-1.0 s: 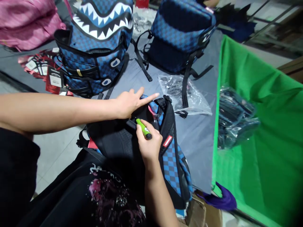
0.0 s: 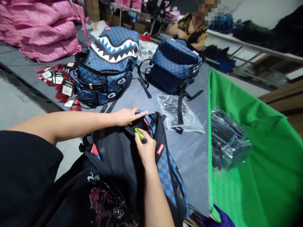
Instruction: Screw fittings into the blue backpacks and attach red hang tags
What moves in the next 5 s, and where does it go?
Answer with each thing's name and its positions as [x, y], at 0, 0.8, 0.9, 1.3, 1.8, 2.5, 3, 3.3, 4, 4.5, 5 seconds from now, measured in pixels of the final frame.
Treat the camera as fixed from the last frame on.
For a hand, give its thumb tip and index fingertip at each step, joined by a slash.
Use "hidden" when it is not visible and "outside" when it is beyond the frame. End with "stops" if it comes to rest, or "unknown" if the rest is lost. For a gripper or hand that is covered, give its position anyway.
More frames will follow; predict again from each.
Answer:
green screwdriver: [140, 135] [134, 127] [135, 127] [134, 127] [136, 128] [136, 126] [138, 129] [136, 128] [184, 136] [181, 134] [175, 132]
blue checkered backpack: [135, 164] [130, 154] [129, 154] [129, 149] [128, 149] [128, 148] [130, 149] [129, 149] [132, 147] [137, 149] [132, 150]
black card with pink figure: [179, 130] [179, 130] [179, 130] [179, 130] [179, 130] [179, 130] [179, 130] [179, 130] [179, 130] [179, 135] [156, 126]
left hand: [132, 122]/[147, 112] [129, 118]/[144, 108] stops
right hand: [136, 133]/[136, 129] [130, 126]/[130, 122] [130, 126]/[130, 122] [130, 126]/[129, 122] [131, 125]/[131, 121] [132, 125]/[131, 121] [133, 127]/[132, 122] [132, 126]/[131, 121] [188, 139]/[187, 130] [187, 138]/[185, 140] [160, 129]/[159, 131]

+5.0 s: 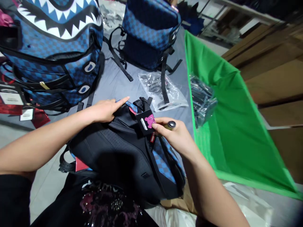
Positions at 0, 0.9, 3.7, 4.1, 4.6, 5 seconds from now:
green screwdriver: [168, 125] [127, 129] [209, 160] [130, 140] [160, 148] [147, 166]
blue checkered backpack: [125, 154] [130, 156] [88, 17] [162, 28] stops
blue checkered backpack: [54, 35] [54, 35] hidden [120, 144] [119, 141] [120, 139]
left hand: [113, 115]/[129, 98] [110, 126]/[111, 105] unknown
right hand: [152, 126]/[150, 127] [131, 127]/[127, 128] [225, 161]/[199, 138] [132, 147]/[127, 134] [153, 150]/[156, 140] [140, 165]/[141, 162]

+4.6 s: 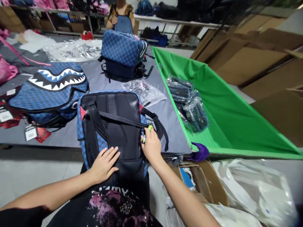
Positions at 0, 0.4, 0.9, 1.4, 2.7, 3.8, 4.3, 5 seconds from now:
green screwdriver: [148, 132] [138, 146] [139, 146] [154, 120] [148, 118] [145, 114] [143, 115] [148, 115]
blue checkered backpack: [114, 136] [118, 127] [122, 119] [126, 108] [119, 111] [117, 111] [118, 108] [120, 111]
left hand: [118, 163]/[123, 153] [137, 113]/[134, 107] [133, 108]/[124, 103] [122, 161]/[123, 159] [133, 123]/[131, 124] [130, 122]/[132, 124] [131, 120]/[132, 122] [133, 122]/[132, 122]
right hand: [143, 135]/[143, 128] [133, 149]/[132, 143] [136, 149]/[133, 143] [150, 117]/[151, 113] [138, 118]/[141, 124] stops

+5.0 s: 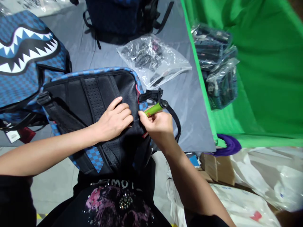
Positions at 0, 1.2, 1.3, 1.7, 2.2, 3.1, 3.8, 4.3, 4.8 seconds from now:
green screwdriver: [154, 110] [110, 172] [104, 179] [114, 165] [112, 149] [109, 143] [106, 143] [109, 143] [105, 142]
blue checkered backpack: [97, 120] [90, 163] [98, 169] [98, 169] [95, 165] [93, 158] stops
left hand: [131, 121]/[129, 120] [86, 133]/[85, 100] [89, 135]/[88, 103] [98, 137]/[102, 108] [99, 128]/[101, 100] [102, 124]/[106, 97] [104, 127]/[106, 98] [103, 125]/[108, 98] [101, 125]/[106, 99]

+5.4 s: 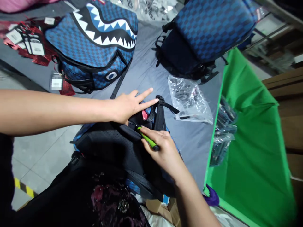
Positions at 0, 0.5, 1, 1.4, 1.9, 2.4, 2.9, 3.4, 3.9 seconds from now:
green screwdriver: [148, 138] [140, 134] [140, 134] [138, 131] [136, 128] [136, 127] [136, 126] [137, 128] [137, 129]
blue checkered backpack: [128, 151] [132, 155] [134, 156] [133, 152] [129, 148] [126, 147] stops
left hand: [125, 122]/[157, 100] [125, 116]/[151, 103] [123, 114]/[149, 102] [122, 115]/[144, 94] [123, 112]/[144, 95] stops
right hand: [143, 139]/[137, 130] [136, 136]/[130, 128] [135, 134]/[131, 125] [133, 131]/[128, 123] [132, 129]/[127, 122] [132, 128]/[129, 122] [135, 129]/[128, 125] [133, 129]/[129, 125] [130, 126]/[129, 124]

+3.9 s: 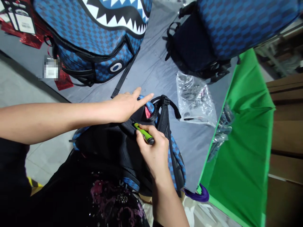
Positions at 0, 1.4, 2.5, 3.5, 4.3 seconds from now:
green screwdriver: [143, 133] [141, 131] [209, 122] [192, 156] [131, 130]
blue checkered backpack: [128, 148] [130, 146] [141, 148] [142, 169] [128, 150]
black card with pink figure: [188, 119] [188, 119] [194, 120] [166, 144] [125, 125]
left hand: [129, 113]/[153, 93] [128, 111]/[152, 93] [130, 112]/[153, 93] [159, 141]/[167, 128] [116, 127]/[124, 123]
right hand: [136, 130]/[135, 126] [138, 132]/[136, 127] [192, 116]/[196, 118] [180, 144]/[172, 144] [137, 129]/[132, 129]

